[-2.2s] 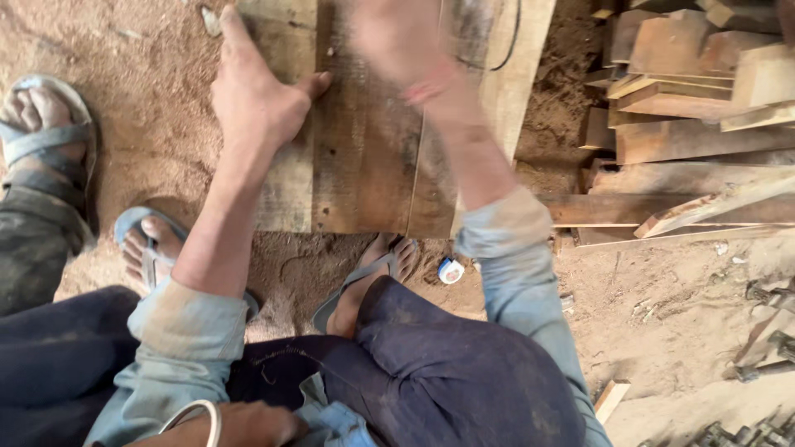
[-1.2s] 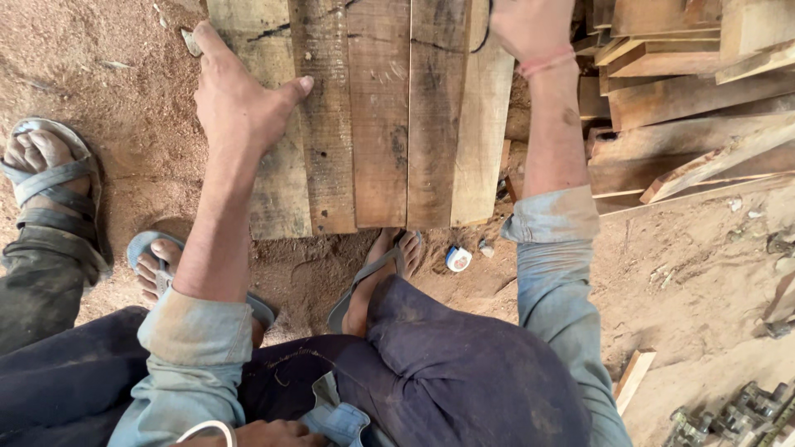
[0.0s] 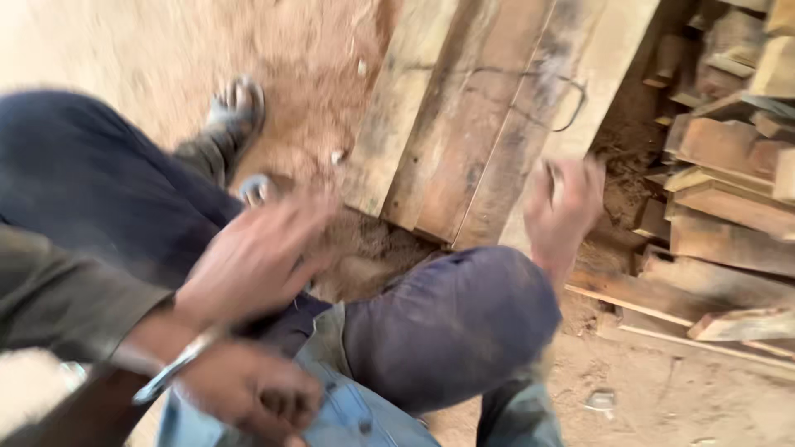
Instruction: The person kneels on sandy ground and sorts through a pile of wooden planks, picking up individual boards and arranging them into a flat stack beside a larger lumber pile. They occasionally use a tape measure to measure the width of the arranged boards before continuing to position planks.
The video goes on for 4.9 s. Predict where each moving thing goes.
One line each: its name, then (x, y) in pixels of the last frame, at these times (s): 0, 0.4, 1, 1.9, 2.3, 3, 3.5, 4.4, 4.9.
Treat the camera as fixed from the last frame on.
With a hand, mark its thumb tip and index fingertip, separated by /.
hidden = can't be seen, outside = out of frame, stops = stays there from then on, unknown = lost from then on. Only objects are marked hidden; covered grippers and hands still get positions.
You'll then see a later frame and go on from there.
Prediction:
left hand: (311, 241)/(303, 182) (242, 334)/(226, 263) (394, 115)/(387, 81) (390, 86)/(379, 46) (392, 87)/(383, 45) (400, 60)/(394, 30) (399, 64)/(401, 35) (352, 67)/(344, 46) outside
right hand: (541, 166)/(546, 165) (549, 233)/(558, 228) (538, 303)/(546, 296) (508, 256)/(512, 258) (410, 237)/(387, 151) (579, 126)/(611, 119) (549, 134)/(580, 132) (421, 229)/(423, 218) outside

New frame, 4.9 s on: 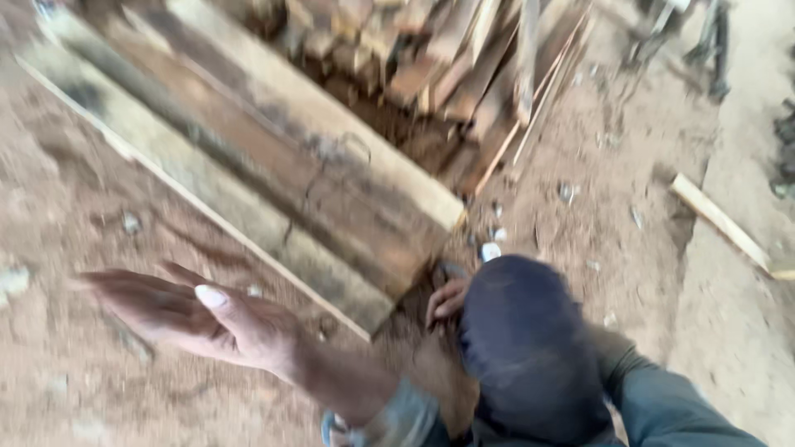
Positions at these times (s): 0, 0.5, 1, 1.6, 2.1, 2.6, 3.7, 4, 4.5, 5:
grey plank with orange mark: (528, 56) (528, 56) (538, 21) (535, 91) (524, 80) (287, 178) (219, 185) (217, 177) (225, 171) (216, 178)
left hand: (215, 300)/(132, 306) (361, 231)/(294, 219) (452, 217)/(446, 198) (424, 262)/(412, 241) (523, 197)/(481, 163) (369, 216)/(286, 224) (310, 238)/(235, 241) (309, 241)/(232, 244) (287, 243)/(237, 238) (286, 245)/(238, 238)
right hand: (208, 268)/(125, 289) (429, 328)/(388, 314) (497, 87)/(534, 68) (510, 175)/(503, 175) (492, 223)/(487, 211) (372, 274)/(356, 260) (369, 320)/(340, 293) (371, 326)/(345, 295) (359, 342)/(337, 289) (362, 347)/(333, 293)

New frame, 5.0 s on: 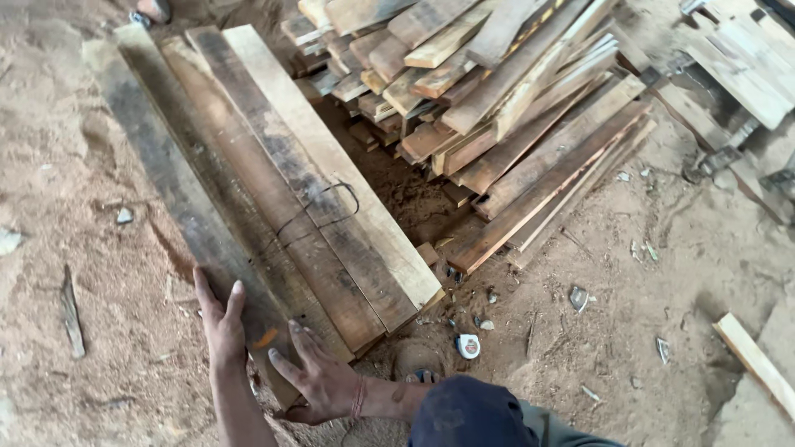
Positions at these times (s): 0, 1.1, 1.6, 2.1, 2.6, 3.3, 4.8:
grey plank with orange mark: (180, 205) (206, 355) (195, 344) (183, 292) (195, 230) (210, 244) (208, 218)
orange-brown plank: (553, 184) (553, 184) (518, 231) (567, 266) (421, 206) (322, 231) (294, 203)
left hand: (240, 284)/(199, 265) (239, 290)/(200, 285) (232, 300)/(175, 281) (235, 293)/(176, 268) (242, 278)/(190, 258) (231, 271)/(159, 239) (257, 258)/(231, 247)
right hand: (280, 420)/(270, 350) (478, 255)/(504, 238) (483, 240)/(502, 233) (557, 326)/(584, 280) (483, 339)/(460, 254) (381, 360)/(360, 283) (319, 334)/(339, 263)

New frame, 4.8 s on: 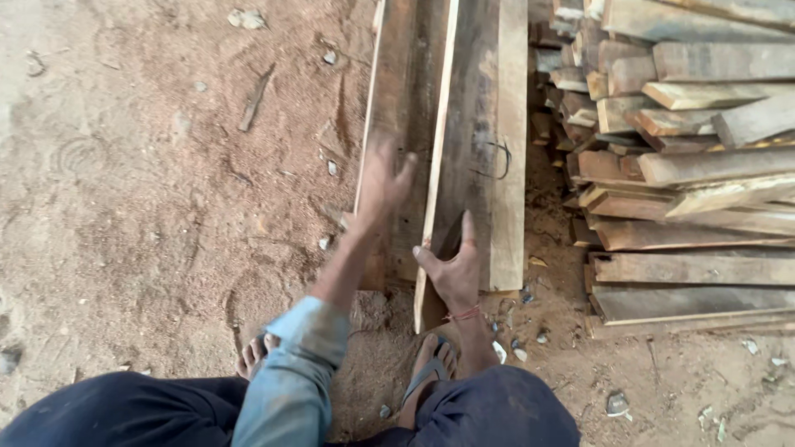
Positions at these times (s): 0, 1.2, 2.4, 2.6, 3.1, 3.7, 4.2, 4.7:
grey plank with orange mark: (391, 106) (416, 191) (413, 168) (415, 159) (410, 152) (423, 134) stops
orange-brown plank: (453, 143) (377, 214) (377, 168) (379, 157) (379, 142) (362, 146) (373, 134) (378, 107)
smooth grey-brown plank: (696, 302) (696, 302) (696, 302) (696, 302) (696, 302) (713, 313) (749, 322) (728, 336)
left hand: (413, 158)/(399, 137) (405, 176)/(369, 129) (398, 176)/(354, 129) (406, 183)/(353, 131) (397, 177)/(360, 146) (372, 175)/(330, 135) (382, 174)/(342, 133) (390, 173)/(345, 132)
right hand: (417, 247)/(470, 208) (388, 276)/(424, 209) (377, 301)/(391, 250) (377, 300)/(391, 252) (377, 291)/(395, 246) (624, 289)/(672, 319) (636, 311)/(678, 338) (575, 389)/(626, 385)

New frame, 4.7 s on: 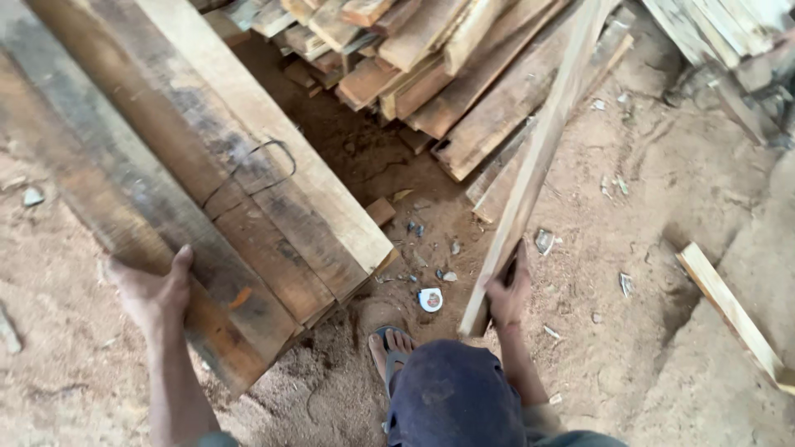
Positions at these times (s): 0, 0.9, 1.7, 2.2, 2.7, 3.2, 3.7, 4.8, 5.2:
orange-brown plank: (99, 217) (138, 234) (169, 268) (198, 297) (156, 264) (154, 282) (104, 235) (141, 268) (130, 253)
smooth grey-brown plank: (540, 149) (215, 205) (230, 224) (251, 247) (232, 223) (198, 172) stops
narrow rough-edged plank: hidden (489, 150) (489, 150) (489, 150) (489, 150) (504, 149) (535, 168) (487, 206) (486, 187)
left hand: (192, 251)/(106, 259) (198, 241)/(101, 244) (198, 247)/(101, 249) (198, 250)/(107, 250) (199, 260)/(131, 268) (181, 283)/(101, 273) (186, 269)/(94, 267) (180, 274)/(97, 263) (185, 264)/(98, 259)
right hand: (489, 274)/(520, 233) (278, 276)/(263, 214) (306, 328)/(288, 276) (310, 324)/(292, 282) (305, 345)/(287, 288) (459, 171)/(491, 152) (508, 199)/(535, 185) (498, 254)/(485, 219) (458, 257)/(490, 233)

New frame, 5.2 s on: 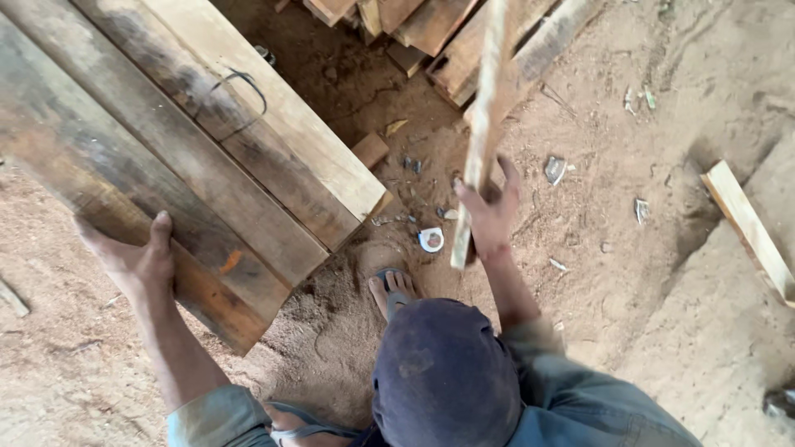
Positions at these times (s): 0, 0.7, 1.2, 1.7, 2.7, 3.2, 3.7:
orange-brown plank: (106, 211) (67, 173) (60, 173) (87, 197) (86, 198) (85, 206) (84, 194)
narrow rough-edged plank: (488, 112) (530, 31) (530, 31) (530, 31) (530, 31) (530, 31) hidden
reddish plank with yellow edge: outside outside outside (521, 42) (497, 69) stops
pale yellowish plank: hidden hidden hidden outside outside (531, 11) (491, 132)

